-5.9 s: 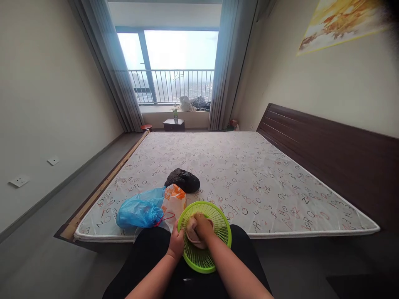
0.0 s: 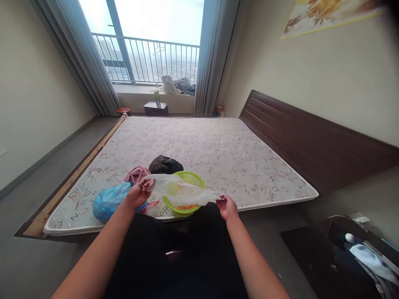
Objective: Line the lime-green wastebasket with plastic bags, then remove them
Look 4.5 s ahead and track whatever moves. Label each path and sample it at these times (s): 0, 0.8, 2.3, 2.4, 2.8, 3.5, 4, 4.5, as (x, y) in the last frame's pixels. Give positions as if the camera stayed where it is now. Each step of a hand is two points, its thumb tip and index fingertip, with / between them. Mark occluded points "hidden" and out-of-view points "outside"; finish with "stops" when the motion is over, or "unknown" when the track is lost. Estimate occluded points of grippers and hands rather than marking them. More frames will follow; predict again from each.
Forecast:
lime-green wastebasket: (185, 193) (185, 193) (185, 193) (185, 193) (185, 193) (185, 193) (183, 194) (181, 200)
white plastic bag with orange print: (183, 194) (178, 200) (181, 198) (180, 198) (180, 197) (183, 194) (181, 196) (180, 204)
left hand: (148, 178)/(148, 179) (169, 211)/(161, 211) (154, 196)/(154, 195) (151, 197)/(149, 196) (154, 197)/(152, 178) (164, 191)/(165, 187) (162, 189)/(163, 184) (159, 188)/(162, 187)
right hand: (222, 192)/(223, 194) (195, 206)/(194, 196) (204, 196)/(206, 196) (206, 195)/(207, 197) (205, 195)/(210, 191) (192, 192)/(193, 184) (198, 185)/(202, 175) (199, 185)/(198, 185)

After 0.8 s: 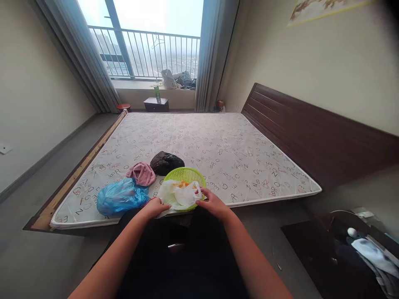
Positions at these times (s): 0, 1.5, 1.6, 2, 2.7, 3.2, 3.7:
lime-green wastebasket: (184, 187) (184, 187) (184, 187) (184, 187) (184, 187) (184, 189) (182, 196)
left hand: (170, 206)/(163, 207) (156, 192)/(155, 191) (152, 193)/(150, 192) (156, 193)/(153, 174) (165, 187)/(166, 183) (163, 185)/(164, 180) (160, 184)/(164, 183)
right hand: (196, 201)/(195, 191) (205, 192)/(207, 192) (207, 191)/(208, 192) (206, 190)/(211, 187) (193, 188)/(194, 179) (199, 181)/(203, 171) (200, 181)/(199, 181)

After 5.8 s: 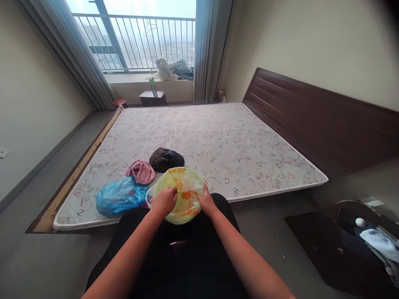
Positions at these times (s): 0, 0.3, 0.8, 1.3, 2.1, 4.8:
lime-green wastebasket: (180, 195) (177, 202) (170, 215) (171, 215) (172, 210) (176, 203)
white plastic bag with orange print: (180, 195) (176, 202) (169, 214) (171, 214) (172, 210) (176, 203)

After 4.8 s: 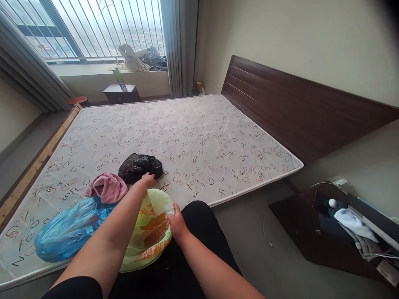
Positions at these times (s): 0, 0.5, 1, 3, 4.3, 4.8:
lime-green wastebasket: (148, 230) (149, 228) (148, 227) (136, 247) stops
white plastic bag with orange print: (149, 229) (150, 227) (149, 227) (135, 248) stops
black plastic bag: (140, 168) (140, 168) (141, 167) hidden (147, 229) (142, 234)
right hand: (167, 216)/(166, 204) (167, 215)/(166, 202) (167, 215)/(167, 201) (162, 225)/(160, 213) (164, 225)/(160, 214) unknown

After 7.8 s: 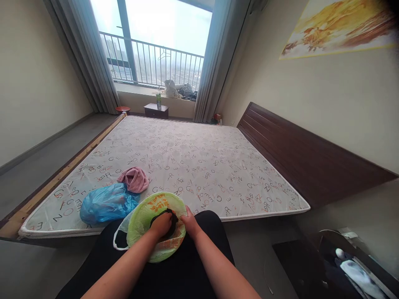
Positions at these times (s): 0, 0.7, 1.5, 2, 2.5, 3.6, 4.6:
lime-green wastebasket: (157, 227) (156, 227) (161, 215) (163, 208) (154, 219) stops
white plastic bag with orange print: (156, 228) (157, 228) (168, 210) (166, 206) (166, 206) (179, 219) (169, 213)
black plastic bag: (164, 222) (164, 220) (165, 214) (166, 210) (165, 210) (173, 219) (168, 203)
left hand: (173, 218)/(173, 221) (172, 235)/(169, 227) (149, 200)/(149, 195) (141, 200)/(142, 203) (148, 200)/(151, 204) (174, 221)/(174, 218) (129, 182)/(129, 184)

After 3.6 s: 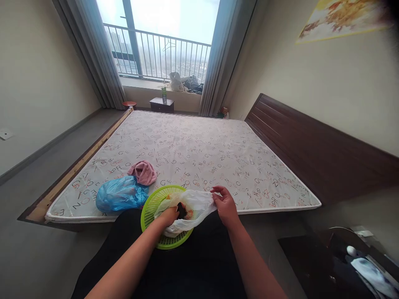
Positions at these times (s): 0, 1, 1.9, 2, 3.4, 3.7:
white plastic bag with orange print: (187, 211) (178, 204) (185, 221) (186, 219) (182, 213) (180, 210)
black plastic bag: (181, 210) (177, 195) hidden hidden hidden hidden
left hand: (182, 213)/(182, 209) (140, 175)/(140, 176) (189, 210)/(193, 198) (189, 210)/(191, 191) (197, 213)/(195, 216) (191, 202)/(190, 206)
right hand: (213, 193)/(214, 188) (222, 183)/(224, 184) (195, 194)/(195, 196) (199, 191)/(199, 193) (202, 181)/(197, 182) (192, 191)/(186, 188)

